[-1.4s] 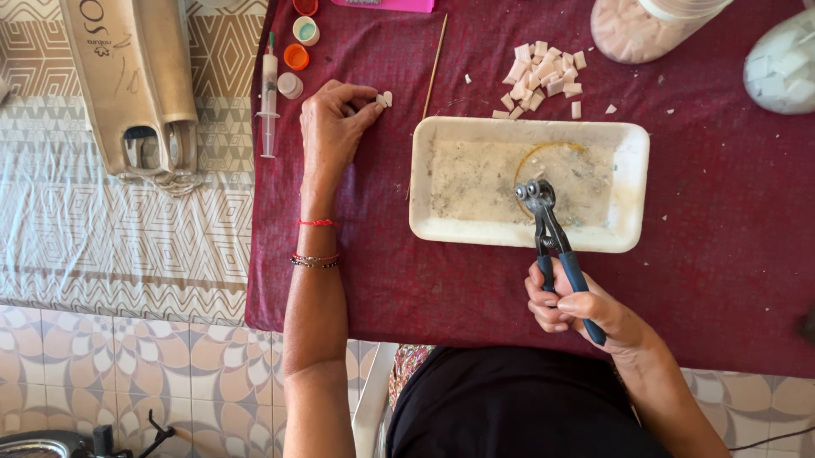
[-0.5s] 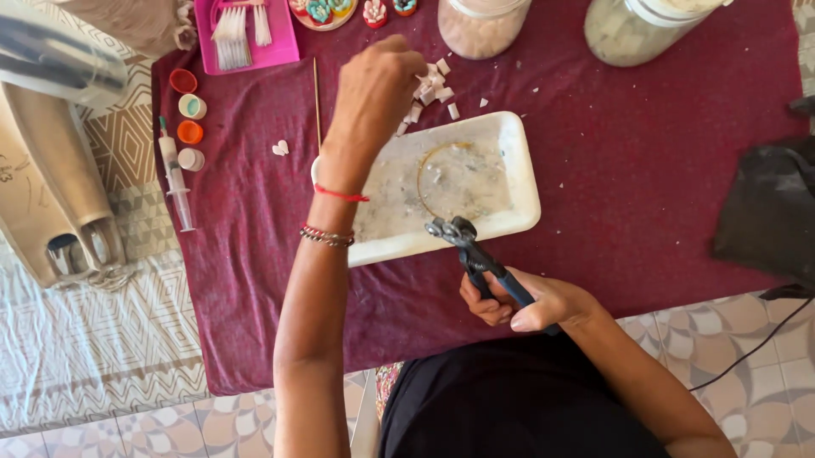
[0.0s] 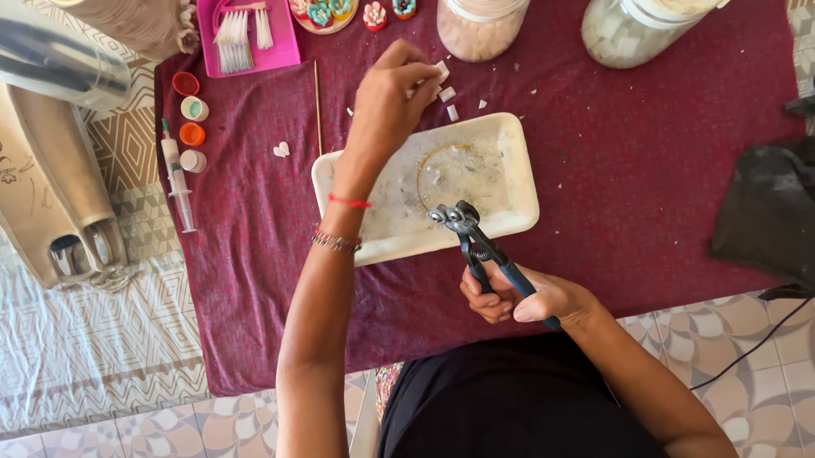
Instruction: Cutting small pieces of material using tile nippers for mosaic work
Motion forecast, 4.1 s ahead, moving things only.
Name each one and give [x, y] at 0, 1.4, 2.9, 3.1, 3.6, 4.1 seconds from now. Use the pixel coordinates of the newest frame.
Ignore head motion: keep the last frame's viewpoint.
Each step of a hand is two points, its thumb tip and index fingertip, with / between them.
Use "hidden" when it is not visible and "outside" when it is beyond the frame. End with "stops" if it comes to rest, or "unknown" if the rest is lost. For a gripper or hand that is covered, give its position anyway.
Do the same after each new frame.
blue-handled tile nippers: [483, 249] [495, 224] [469, 236] stops
small pale pink mosaic tile: [411, 92] [424, 161] [430, 193] stops
left hand: [440, 79]/[441, 72] [418, 164]/[410, 125] [430, 205]/[426, 191] stops
right hand: [516, 315]/[485, 296] [526, 302]/[475, 276] [490, 302]/[463, 280] [489, 299]/[467, 279] [487, 299]/[464, 277] [482, 297]/[466, 281]

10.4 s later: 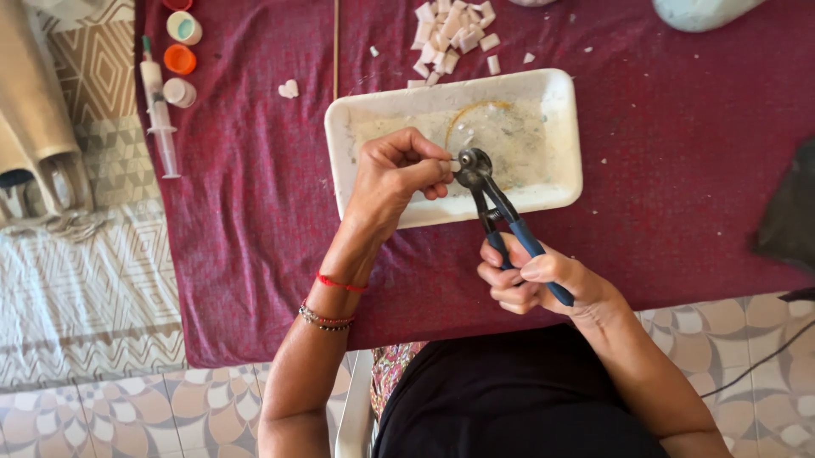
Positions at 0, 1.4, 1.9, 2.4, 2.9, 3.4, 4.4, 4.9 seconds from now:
blue-handled tile nippers: [499, 211] [498, 216] [501, 219] [498, 217] [497, 217] [517, 214] [506, 222] [504, 219]
right hand: [525, 279]/[493, 263] [526, 295]/[474, 268] [538, 297]/[472, 270] [530, 292]/[475, 270] [517, 285]/[485, 269] [536, 294]/[490, 266] stops

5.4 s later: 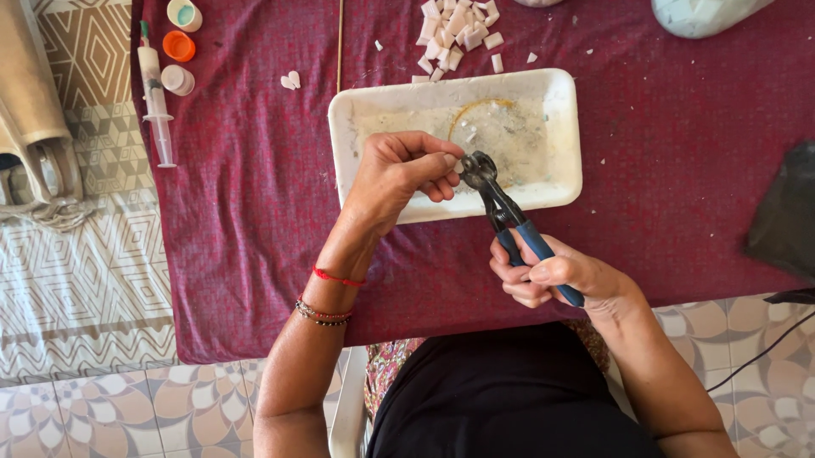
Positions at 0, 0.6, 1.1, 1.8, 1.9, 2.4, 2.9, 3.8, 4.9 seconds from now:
blue-handled tile nippers: [506, 212] [522, 208] [515, 205] [503, 213] [502, 212] [500, 214] [502, 209] [501, 212] [513, 208]
small pale pink mosaic tile: [458, 165] [452, 146] [458, 154] [459, 165] [460, 164] [459, 165] [459, 160] [460, 165] [454, 149]
left hand: [452, 161]/[459, 153] [446, 145]/[457, 138] [457, 162]/[456, 145] [461, 171]/[459, 154] [461, 171]/[459, 154] [458, 171]/[456, 155] [461, 169]/[458, 151] [460, 170]/[454, 158] [449, 155]/[459, 141]
right hand: [535, 280]/[499, 263] [554, 281]/[510, 257] [535, 279]/[500, 254] [521, 281]/[495, 263] [519, 280]/[496, 262] [509, 276]/[493, 262] [506, 271]/[496, 256] [508, 273]/[492, 259] [532, 278]/[499, 258]

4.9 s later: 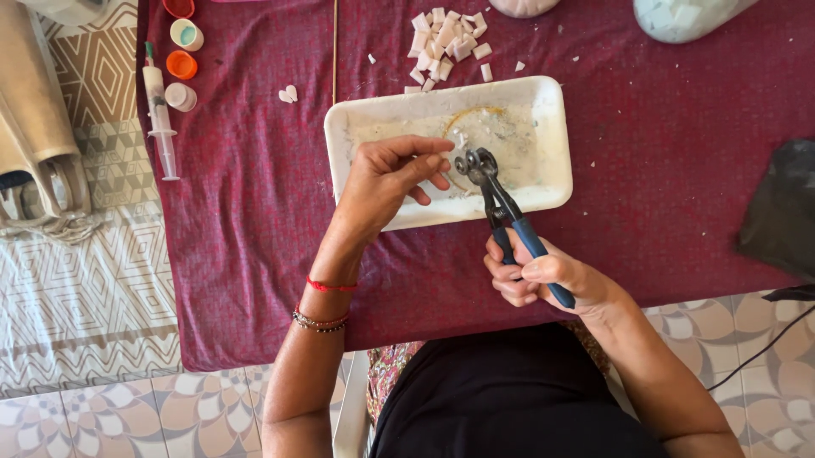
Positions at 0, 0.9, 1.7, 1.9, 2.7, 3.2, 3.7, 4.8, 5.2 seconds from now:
blue-handled tile nippers: [504, 211] [492, 220] stops
small pale pink mosaic tile: [446, 155] [450, 176] [449, 179] stops
left hand: [441, 161]/[450, 147] [444, 177]/[448, 165] stops
right hand: [524, 279]/[493, 260] [511, 285]/[486, 268] [505, 282]/[486, 269] [498, 279]/[487, 266] [511, 280]/[483, 264] [515, 281]/[482, 266] [516, 279]/[487, 267] [519, 279]/[489, 266] [507, 275]/[491, 264]

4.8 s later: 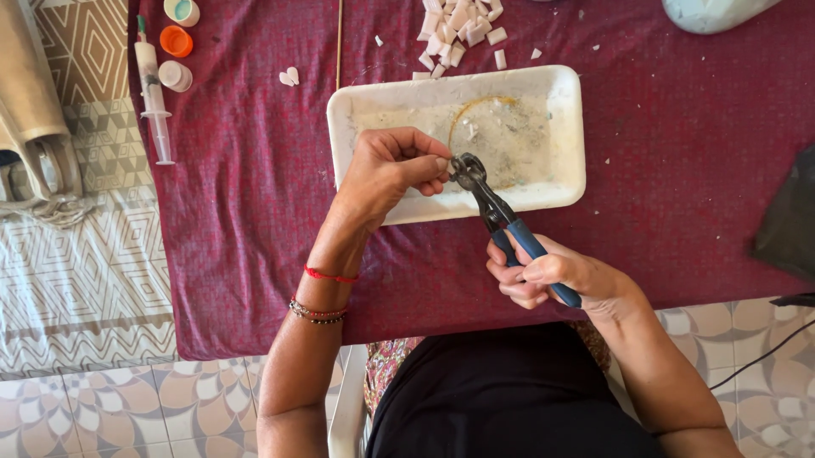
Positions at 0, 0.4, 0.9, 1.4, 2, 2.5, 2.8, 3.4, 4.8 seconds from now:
blue-handled tile nippers: [499, 215] [499, 213] [509, 205] [513, 204] [513, 206] [517, 205] [512, 210] [509, 210] [542, 211]
small pale pink mosaic tile: [451, 167] [451, 168] [448, 157] [448, 152] [440, 147] [340, 132] [277, 98] [282, 90] [281, 89]
left hand: [444, 165]/[447, 156] [445, 167]/[449, 156] [447, 167]/[450, 147] [444, 171]/[447, 142] [437, 151]/[434, 142] [345, 95]/[338, 87] [277, 98]/[274, 104] [279, 102]/[253, 64] [407, 48]/[435, 34]
right hand: [526, 280]/[494, 264] [514, 274]/[497, 262] [542, 267]/[501, 256] [557, 265]/[503, 257] [561, 272]/[504, 259] [561, 268]/[509, 260] [551, 269]/[512, 265] [548, 271]/[510, 264] [573, 288]/[531, 268]

